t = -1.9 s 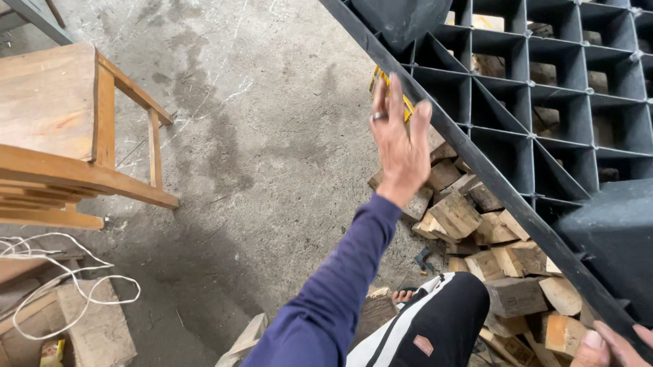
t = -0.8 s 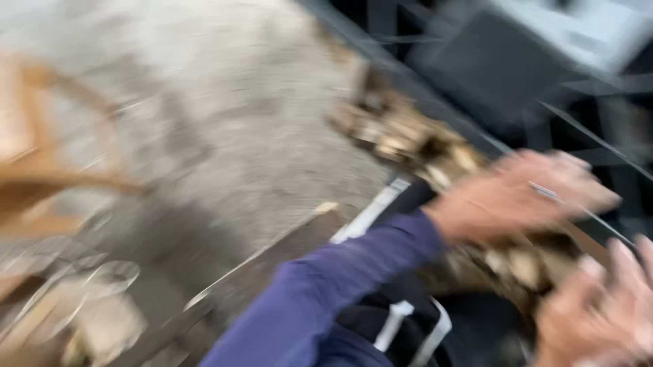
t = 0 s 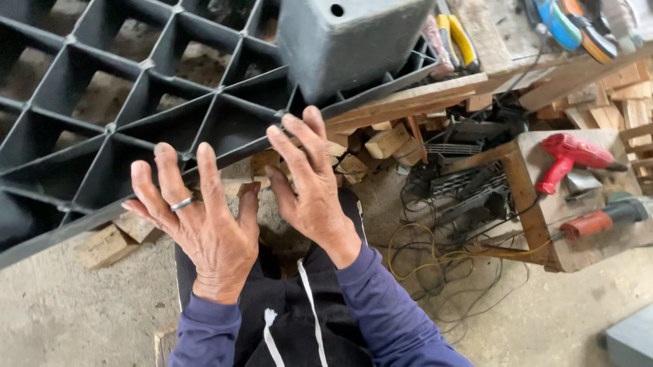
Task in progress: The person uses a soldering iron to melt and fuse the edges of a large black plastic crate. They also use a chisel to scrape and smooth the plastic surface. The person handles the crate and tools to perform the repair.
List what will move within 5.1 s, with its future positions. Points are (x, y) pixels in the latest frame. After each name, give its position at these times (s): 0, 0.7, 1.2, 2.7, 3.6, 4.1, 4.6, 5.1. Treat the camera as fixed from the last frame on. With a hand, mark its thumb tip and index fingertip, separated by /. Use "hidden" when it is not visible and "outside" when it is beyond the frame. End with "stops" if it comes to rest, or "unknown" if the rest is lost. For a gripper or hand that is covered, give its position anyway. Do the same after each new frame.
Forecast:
soldering iron with green handle: hidden (552, 15) (552, 15) (355, 253) (324, 261) (314, 254) (293, 243) (291, 239)
left hand: (253, 187)/(205, 148) (473, 178)/(502, 144) (593, 79)/(606, 38) (141, 176)/(137, 153) (164, 182)/(143, 145) (173, 192)/(166, 169) (175, 184)/(164, 138) (129, 176)/(108, 166)
right hand: (277, 168)/(272, 133) (514, 114)/(522, 102) outside (331, 325)/(328, 291) (305, 317)/(301, 294) (296, 305)/(290, 286) (282, 289)/(279, 264) (278, 287)/(276, 265)

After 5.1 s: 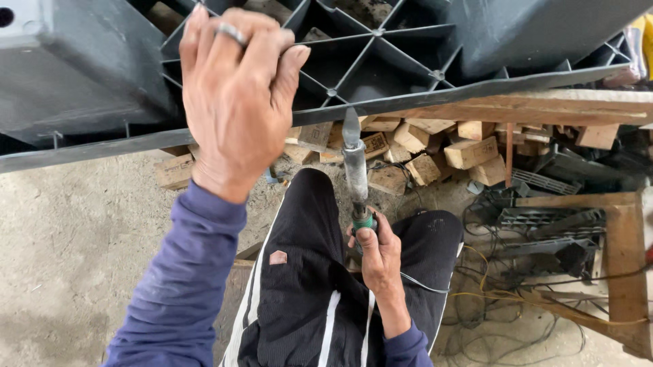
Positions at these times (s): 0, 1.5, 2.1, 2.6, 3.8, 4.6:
large black plastic pallet crate: (296, 51) (294, 60) (304, 39) (301, 51) (294, 59) (235, 61)
soldering iron with green handle: (359, 199) (363, 208) (364, 203) (364, 202) (359, 206) (363, 184)
left hand: (307, 62)/(289, 49) (310, 114)/(287, 102) (313, 117)/(295, 117) (317, 117)/(306, 117) (314, 108)/(304, 99) (301, 134)/(317, 84)
right hand: (361, 227)/(358, 210) (367, 231)/(360, 227) (366, 228)/(362, 227) (365, 228)/(361, 226) (363, 227)/(358, 228) (361, 206)/(361, 207)

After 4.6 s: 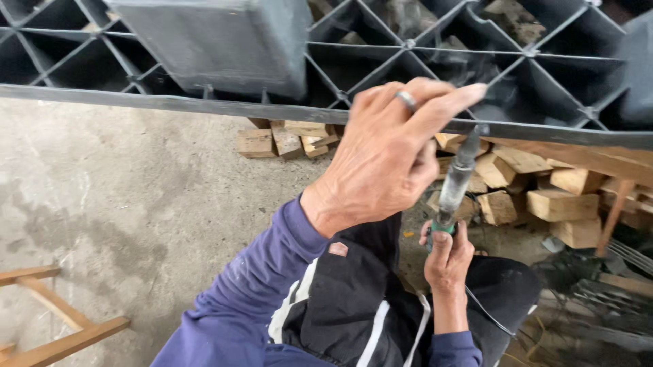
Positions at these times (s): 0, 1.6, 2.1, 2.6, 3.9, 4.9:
large black plastic pallet crate: (377, 56) hidden (444, 70) hidden (423, 76) (442, 72)
soldering iron with green handle: (449, 204) (445, 220) (444, 220) (445, 217) (450, 213) (452, 219)
right hand: (442, 227)/(436, 227) (439, 241)/(428, 235) (437, 242)/(431, 240) (436, 237)/(433, 235) (442, 238)/(439, 230) (442, 240)/(437, 241)

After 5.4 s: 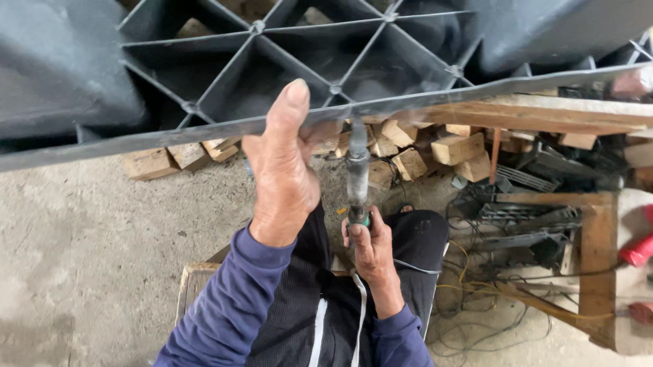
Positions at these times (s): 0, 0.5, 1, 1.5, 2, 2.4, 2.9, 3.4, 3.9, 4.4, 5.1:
large black plastic pallet crate: (301, 56) (310, 51) (291, 71) (294, 71) (295, 68) (298, 63) (302, 66) (296, 73) (296, 73) (296, 73) (283, 66)
soldering iron with green handle: (357, 200) (352, 203) (353, 201) (350, 203) (350, 203) (370, 211) (360, 216) (381, 221) (367, 215) (355, 209) (345, 211)
left hand: (298, 91)/(306, 94) (292, 102)/(284, 103) (274, 118)/(281, 132) (291, 133)/(284, 115) (289, 125)/(286, 112) (284, 105)/(286, 119) (282, 110)/(284, 110) (357, 131)/(349, 122) (314, 137)/(317, 126) (284, 157)/(292, 158) (315, 131)/(275, 104)
right hand: (354, 222)/(350, 218) (347, 222)/(350, 218) (348, 222)/(352, 213) (346, 223)/(350, 215) (348, 224)/(350, 218) (364, 234)/(359, 233) (353, 242)/(358, 230) (370, 246)/(367, 239) (360, 239)/(362, 230) (350, 234)/(355, 222) (338, 234)/(351, 228)

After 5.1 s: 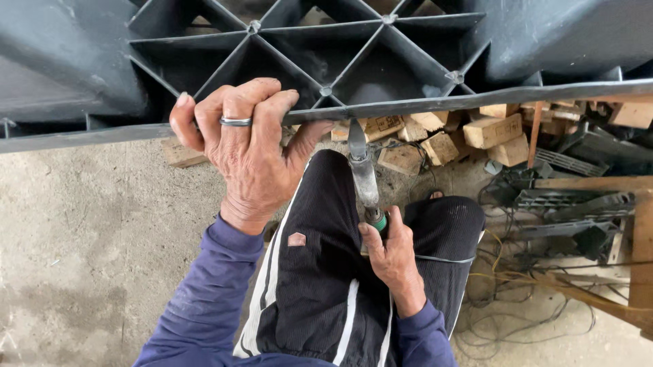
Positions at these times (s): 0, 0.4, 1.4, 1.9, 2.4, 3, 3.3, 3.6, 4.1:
left hand: (335, 119)/(294, 92) (293, 111)/(297, 89) (376, 228)/(391, 210) (372, 225)/(382, 208) (373, 224)/(382, 205) (375, 228)/(382, 211) stops
right hand: (362, 223)/(376, 218) (363, 226)/(373, 219) (389, 236)/(377, 212) (383, 231)/(378, 206) (383, 230)/(372, 216) (389, 230)/(373, 215) (387, 230)/(375, 209) (385, 230)/(375, 210) (390, 229)/(385, 205)

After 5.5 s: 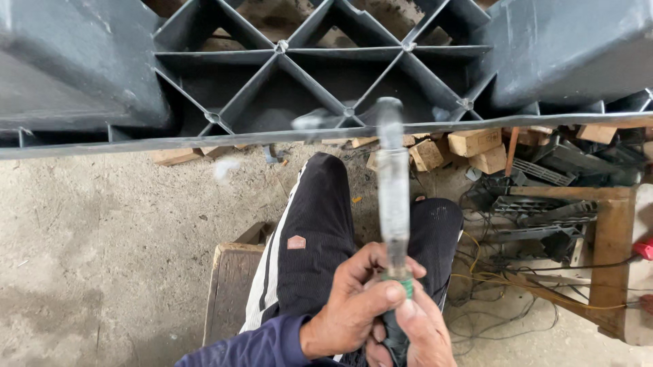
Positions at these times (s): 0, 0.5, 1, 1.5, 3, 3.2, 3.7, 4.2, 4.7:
soldering iron with green handle: (396, 245) (372, 211) (362, 210) (369, 210) (361, 214) (366, 212) (359, 214) (363, 212) (376, 213)
left hand: (396, 289)/(405, 272) (375, 240)/(382, 219) (366, 239)/(377, 218) (370, 234)/(380, 211) (366, 238)/(374, 218) (368, 235)/(376, 212) (365, 238)/(372, 214) (367, 240)/(374, 219) (369, 242)/(375, 227)
right hand: (412, 307)/(379, 288) (389, 239)/(364, 223) (378, 240)/(361, 224) (380, 238)/(367, 215) (378, 238)/(358, 223) (378, 238)/(363, 217) (375, 237)/(358, 220) (380, 238)/(355, 225) (389, 241)/(357, 230)

